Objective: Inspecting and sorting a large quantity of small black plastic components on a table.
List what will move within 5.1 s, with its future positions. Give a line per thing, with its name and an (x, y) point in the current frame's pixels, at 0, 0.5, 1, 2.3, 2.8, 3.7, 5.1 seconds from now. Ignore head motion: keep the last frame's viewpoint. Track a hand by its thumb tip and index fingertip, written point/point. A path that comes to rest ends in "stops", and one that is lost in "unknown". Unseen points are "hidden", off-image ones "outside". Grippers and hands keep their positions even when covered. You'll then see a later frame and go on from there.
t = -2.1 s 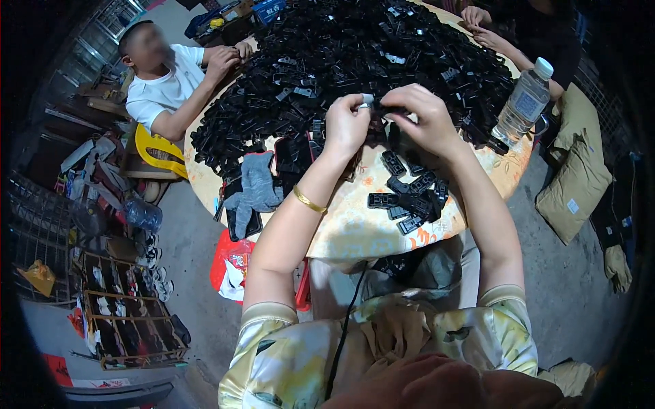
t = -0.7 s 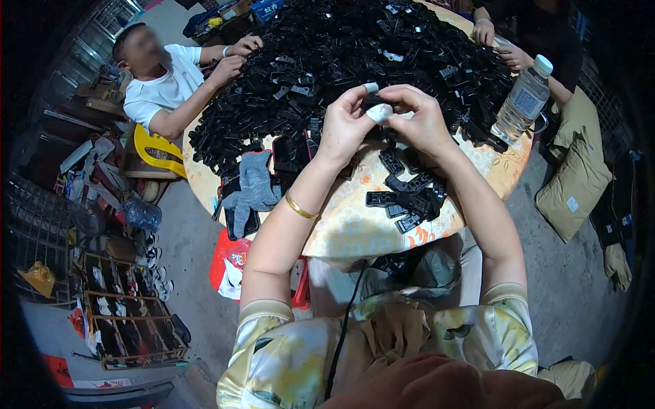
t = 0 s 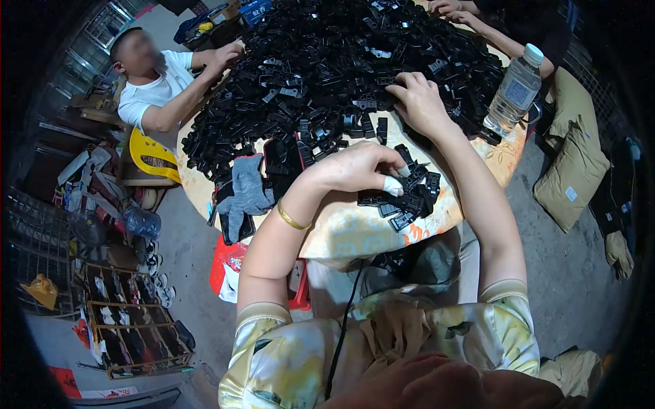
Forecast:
small black plastic clip: (390, 174) (384, 186) (384, 186) (384, 186) (384, 186) (384, 186) hidden
left hand: (398, 186)/(401, 173) (379, 131)/(377, 124) (359, 103)/(365, 87) (366, 132)/(375, 119) (355, 106)/(361, 89) (362, 99)/(363, 85) (362, 136)/(365, 127)
right hand: (401, 105)/(393, 90) (397, 90)/(390, 76) (376, 99)/(376, 85) (410, 94)/(409, 83) (380, 98)/(375, 84) (372, 107)/(375, 85) (397, 112)/(398, 96)

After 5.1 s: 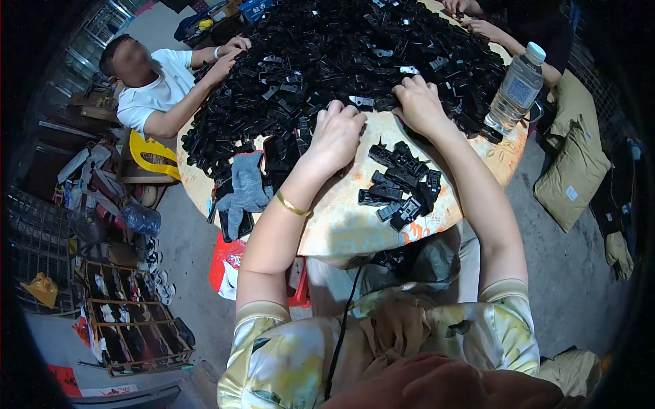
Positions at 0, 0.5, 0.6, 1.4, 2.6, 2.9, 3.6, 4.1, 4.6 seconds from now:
small black plastic clip: hidden hidden hidden (365, 98) (348, 98) hidden hidden hidden hidden
small black plastic clip: hidden hidden hidden hidden hidden hidden (383, 126) (381, 112) (365, 101)
left hand: (364, 134)/(367, 125) (353, 132)/(360, 123) (352, 137)/(360, 127) (351, 96)/(359, 86) (351, 91)/(352, 81) (381, 129)/(380, 114) (371, 130)/(371, 118) (370, 122)/(361, 113) (357, 102)/(364, 92)
right hand: (399, 110)/(400, 94) (401, 88)/(400, 73) (399, 88)/(398, 74) (374, 98)/(371, 84) (383, 98)/(381, 80) (439, 134)/(445, 113) (399, 103)/(395, 95) (396, 111)/(399, 103) (371, 104)/(370, 88)

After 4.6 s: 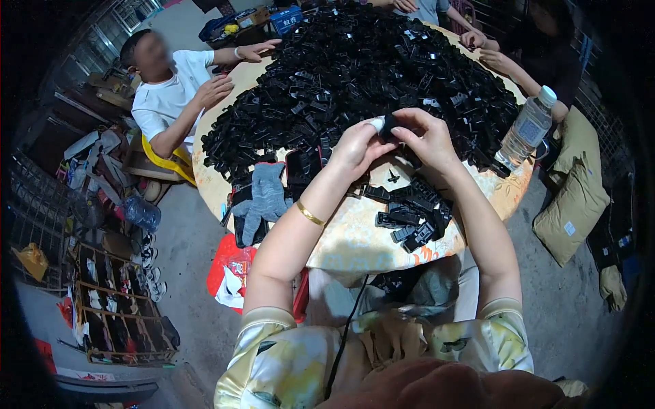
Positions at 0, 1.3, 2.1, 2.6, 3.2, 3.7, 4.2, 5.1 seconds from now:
small black plastic clip: hidden hidden hidden hidden (383, 96) (381, 119) (382, 127) (382, 121)
left hand: (381, 127)/(388, 119) (397, 175)/(400, 156) (382, 153)/(389, 138) (377, 114)/(379, 102) (385, 108)/(379, 99) (381, 136)/(373, 114) (380, 126)/(378, 130) (382, 136)/(380, 120)
right hand: (393, 131)/(394, 115) (398, 145)/(398, 132) (412, 146)/(413, 134) (411, 132)/(408, 122) (414, 110)/(414, 99) (400, 126)/(399, 109) (392, 136)/(388, 117) (393, 134)/(393, 118)

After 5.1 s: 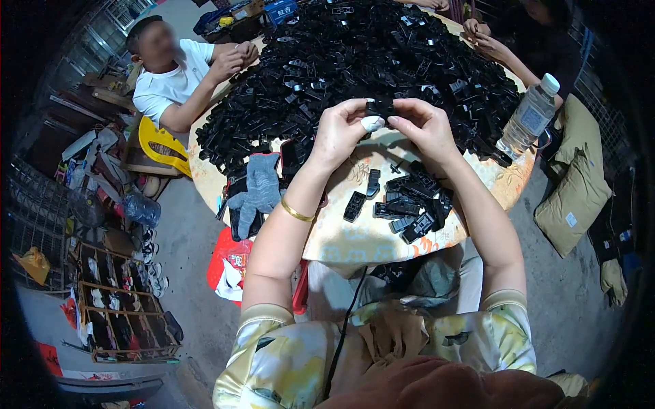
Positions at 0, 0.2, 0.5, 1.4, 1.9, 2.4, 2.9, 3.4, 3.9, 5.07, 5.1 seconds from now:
small black plastic clip: hidden hidden hidden hidden (399, 116) (374, 119) (380, 109) (369, 120) (401, 177) hidden hidden
left hand: (378, 124)/(377, 107) (378, 123)/(376, 107) (381, 119)/(378, 102) (397, 137)/(397, 121) (396, 128)/(392, 106) (371, 123)/(372, 105) (376, 122)/(373, 103) (382, 123)/(374, 105) (399, 180)/(405, 165) (364, 116)/(371, 108) (363, 116)/(371, 107)
right hand: (390, 121)/(390, 105) (390, 122)/(391, 107) (393, 125)/(396, 109) (414, 106)/(403, 86) (409, 106)/(405, 94) (382, 130)/(380, 112) (389, 120)/(385, 100) (380, 134)/(374, 111) (420, 102)/(417, 91) (406, 99)/(404, 83) (404, 99)/(401, 83)

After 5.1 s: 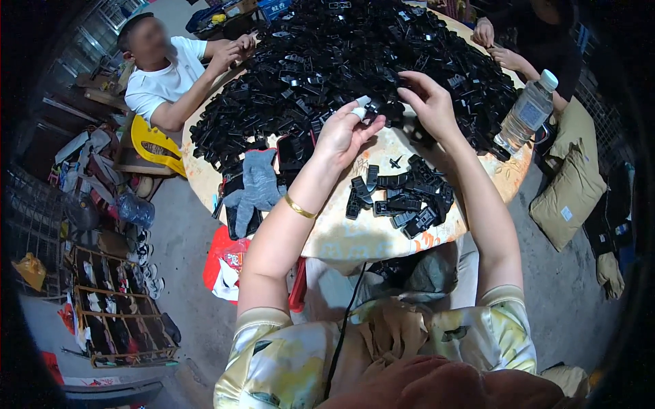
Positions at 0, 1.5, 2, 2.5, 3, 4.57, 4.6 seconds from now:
small black plastic clip: (369, 113) (380, 105) (376, 109) hidden hidden hidden hidden
small black plastic clip: hidden hidden hidden hidden (396, 121) (377, 105) (378, 105)
left hand: (362, 110)/(369, 102) (374, 114)/(372, 99) (380, 111)/(379, 98) (395, 161)/(399, 144) (383, 126)/(391, 111) (369, 104)/(375, 95) (371, 104)/(377, 94)
right hand: (402, 94)/(400, 78) (391, 104)/(387, 96) (379, 114)/(381, 100) (425, 94)/(426, 89) (423, 107)/(422, 108) (394, 114)/(384, 101) (395, 111)/(387, 97)

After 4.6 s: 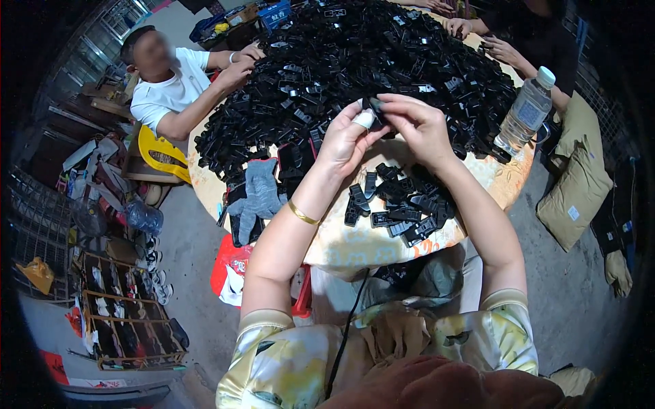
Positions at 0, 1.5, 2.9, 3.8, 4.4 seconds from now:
small black plastic clip: hidden hidden (368, 104) (384, 123) (384, 141)
small black plastic clip: hidden (409, 125) (394, 109) hidden hidden
left hand: (367, 112)/(372, 101) (387, 142)/(386, 138) (377, 117)/(375, 100) (385, 129)/(382, 109) (367, 132)/(365, 122)
right hand: (390, 118)/(382, 105) (411, 133)/(404, 112) (394, 112)/(384, 102) (422, 89)/(417, 77) (397, 125)/(390, 111)

